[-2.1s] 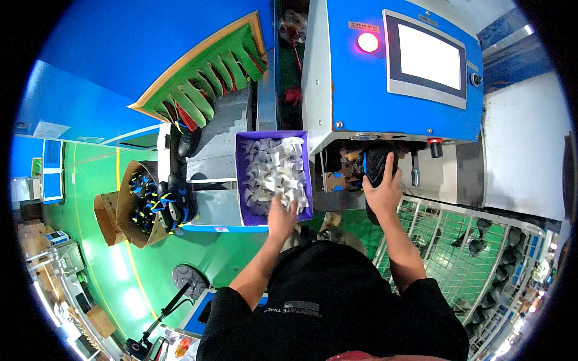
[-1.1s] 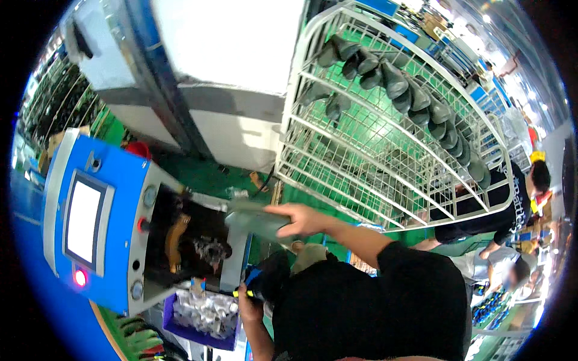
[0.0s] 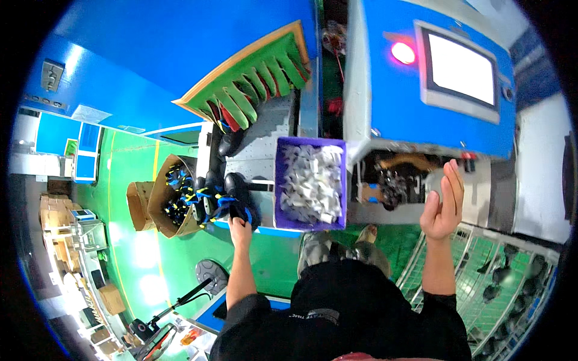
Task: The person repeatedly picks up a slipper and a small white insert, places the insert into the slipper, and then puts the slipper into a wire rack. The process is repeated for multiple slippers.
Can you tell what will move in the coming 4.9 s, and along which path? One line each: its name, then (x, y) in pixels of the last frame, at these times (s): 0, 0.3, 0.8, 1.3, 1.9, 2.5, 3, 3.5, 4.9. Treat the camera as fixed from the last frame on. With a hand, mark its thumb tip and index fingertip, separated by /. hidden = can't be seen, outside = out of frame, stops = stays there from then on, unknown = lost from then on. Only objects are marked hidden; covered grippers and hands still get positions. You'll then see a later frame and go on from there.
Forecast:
black and blue shoe: (229, 140) (229, 140) (254, 137) (338, 216) (416, 263) (421, 232) (418, 206) (410, 226) (419, 216)
gray-green shoe last: hidden hidden hidden (311, 206) (393, 233) hidden hidden hidden hidden
small white insert: hidden hidden hidden hidden hidden (388, 223) (388, 206) (321, 204) hidden
left hand: (245, 223)/(242, 222) (233, 164)/(219, 151) (246, 134)/(241, 137) (301, 257)/(294, 222) (373, 283)/(362, 283) (387, 225)/(385, 221) (389, 211)/(391, 210) (336, 212)/(323, 212) (401, 222)/(403, 223)
right hand: (436, 192)/(443, 175) (388, 154)/(402, 124) (383, 155)/(398, 128) (346, 233)/(347, 187) (413, 249)/(399, 237) (424, 222)/(439, 195) (407, 191)/(431, 157) (412, 221)/(423, 196) (409, 202)/(430, 164)

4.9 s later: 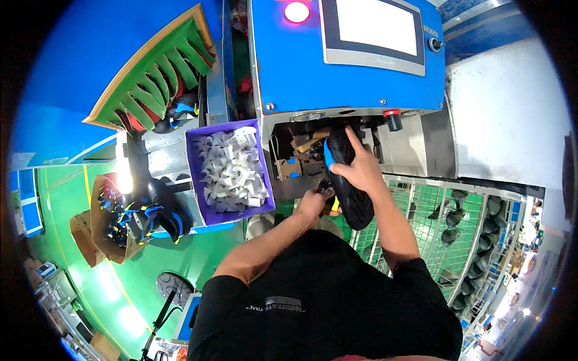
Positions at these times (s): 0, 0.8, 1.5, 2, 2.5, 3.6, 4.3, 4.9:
black and blue shoe: (168, 211) (168, 211) (168, 211) (168, 211) (168, 211) hidden (166, 206) outside
black and blue shoe: (349, 179) (354, 205) (333, 168) (339, 162) (332, 243) (288, 218) (189, 197) (222, 355)
gray-green shoe last: hidden (334, 181) hidden hidden (334, 179) (438, 246) hidden hidden
left hand: (331, 188)/(334, 189) (340, 224)/(328, 219) (315, 187)/(319, 184) (306, 198)/(311, 201) (324, 220)/(326, 232) (264, 217)/(260, 210) (199, 227)/(191, 226) (237, 360)/outside
right hand: (334, 167)/(349, 126) (364, 195)/(355, 181) (325, 165)/(341, 128) (331, 169)/(357, 142) (347, 230)/(352, 209) (437, 245)/(442, 249) (356, 188)/(355, 177) (303, 143)/(294, 131)

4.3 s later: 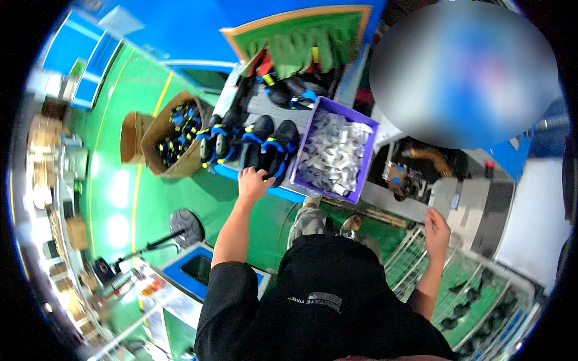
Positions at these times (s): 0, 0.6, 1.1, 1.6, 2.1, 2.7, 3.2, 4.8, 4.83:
black and blue shoe: (254, 146) (188, 321) hidden hidden hidden hidden hidden hidden hidden
black and blue shoe: (280, 152) (198, 309) hidden hidden hidden hidden hidden hidden hidden
black and blue shoe: (284, 92) (284, 92) (284, 92) (284, 92) (275, 80) (392, 193) (419, 217) (421, 168) (419, 165)
left hand: (273, 182)/(264, 178) (209, 321)/(207, 325) (288, 141)/(286, 133) (294, 105)/(292, 107) (283, 89)/(284, 97) (361, 212)/(352, 203) (400, 219)/(390, 221) (334, 157)/(328, 152) (335, 157)/(330, 157)
right hand: (429, 219)/(431, 211) (426, 156)/(424, 143) (444, 120)/(458, 103) (439, 137)/(458, 119) (438, 129)/(451, 114) (404, 192)/(400, 171) (425, 220)/(436, 206) (411, 177)/(434, 162) (410, 176)/(434, 161)

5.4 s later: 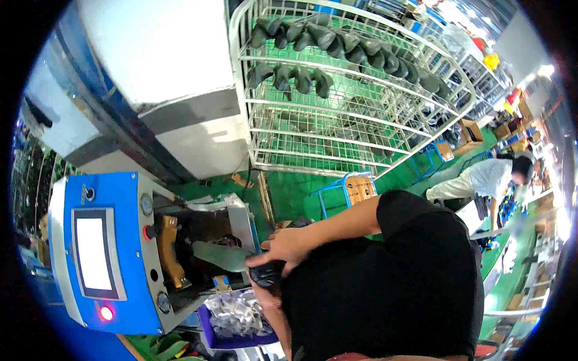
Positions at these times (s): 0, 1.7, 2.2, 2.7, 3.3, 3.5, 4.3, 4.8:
black and blue shoe: (269, 266) (281, 359) stops
black and blue shoe: outside outside outside (231, 360) (246, 290) (261, 256) (224, 232) (211, 244)
gray-green shoe last: hidden hidden hidden outside (248, 299) (250, 277) hidden hidden
left hand: (245, 271)/(259, 258) (291, 355)/(296, 355) (223, 355)/outside (239, 359)/(236, 355) (277, 291)/(254, 293) (292, 278)/(296, 279) (239, 255)/(240, 247) (246, 260)/(251, 256)

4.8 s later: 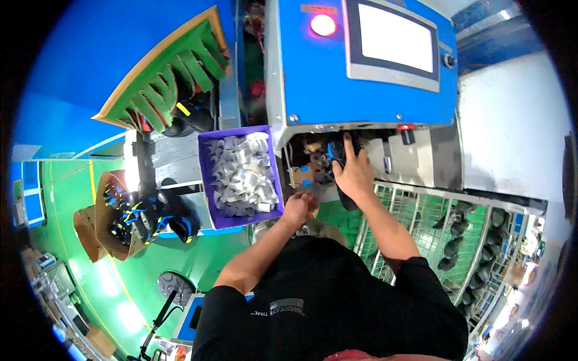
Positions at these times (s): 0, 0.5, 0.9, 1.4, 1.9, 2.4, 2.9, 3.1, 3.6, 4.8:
black and blue shoe: (178, 217) (178, 217) (178, 217) (178, 217) (178, 217) (178, 217) (196, 282) (220, 344) hidden hidden
black and blue shoe: (345, 167) (356, 187) (335, 247) (330, 236) (368, 242) (182, 224) (197, 284) (218, 340) hidden hidden
black and blue shoe: hidden hidden hidden hidden hidden (187, 126) (187, 126) (187, 126) (187, 126) (277, 192)
gray-green shoe last: hidden hidden (343, 182) (473, 237) hidden hidden hidden hidden hidden hidden
left hand: (310, 192)/(313, 197) (324, 196)/(329, 202) (328, 221)/(330, 229) (303, 206)/(300, 208) (336, 231)/(325, 225) (200, 241)/(193, 237) (216, 287)/(209, 285) (235, 342)/(232, 343) (199, 226)/(195, 224) (265, 221)/(232, 214)
right hand: (336, 164)/(348, 136) (345, 199)/(367, 177) (353, 217)/(355, 202) (457, 265)/(470, 253) (504, 285)/(507, 279) (518, 243)/(522, 239) (421, 166)/(416, 154) (379, 154)/(372, 144) (343, 101)/(344, 70) (266, 227)/(283, 170)

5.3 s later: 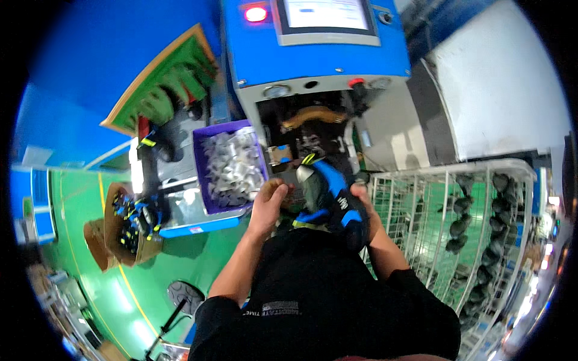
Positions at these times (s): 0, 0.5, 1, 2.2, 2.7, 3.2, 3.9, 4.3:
black and blue shoe: (334, 200) (345, 172) (328, 154) (282, 205) (303, 205) (313, 217) (190, 203) hidden
gray-green shoe last: (310, 187) (323, 150) hidden (316, 160) (446, 273) (441, 258) hidden hidden
left hand: (277, 186)/(285, 191) (307, 179)/(304, 175) (298, 178)/(302, 183) (289, 193)/(295, 201) (326, 206)/(314, 204) (329, 217)/(323, 206) (192, 220)/(190, 229) (169, 141)/(155, 149)
right hand: (350, 187)/(328, 175) (344, 155)/(356, 132) (312, 148)/(331, 116) (316, 194)/(332, 171) (441, 265)/(447, 271) (443, 253)/(444, 256) (273, 96)/(277, 70) (270, 94)/(285, 69)

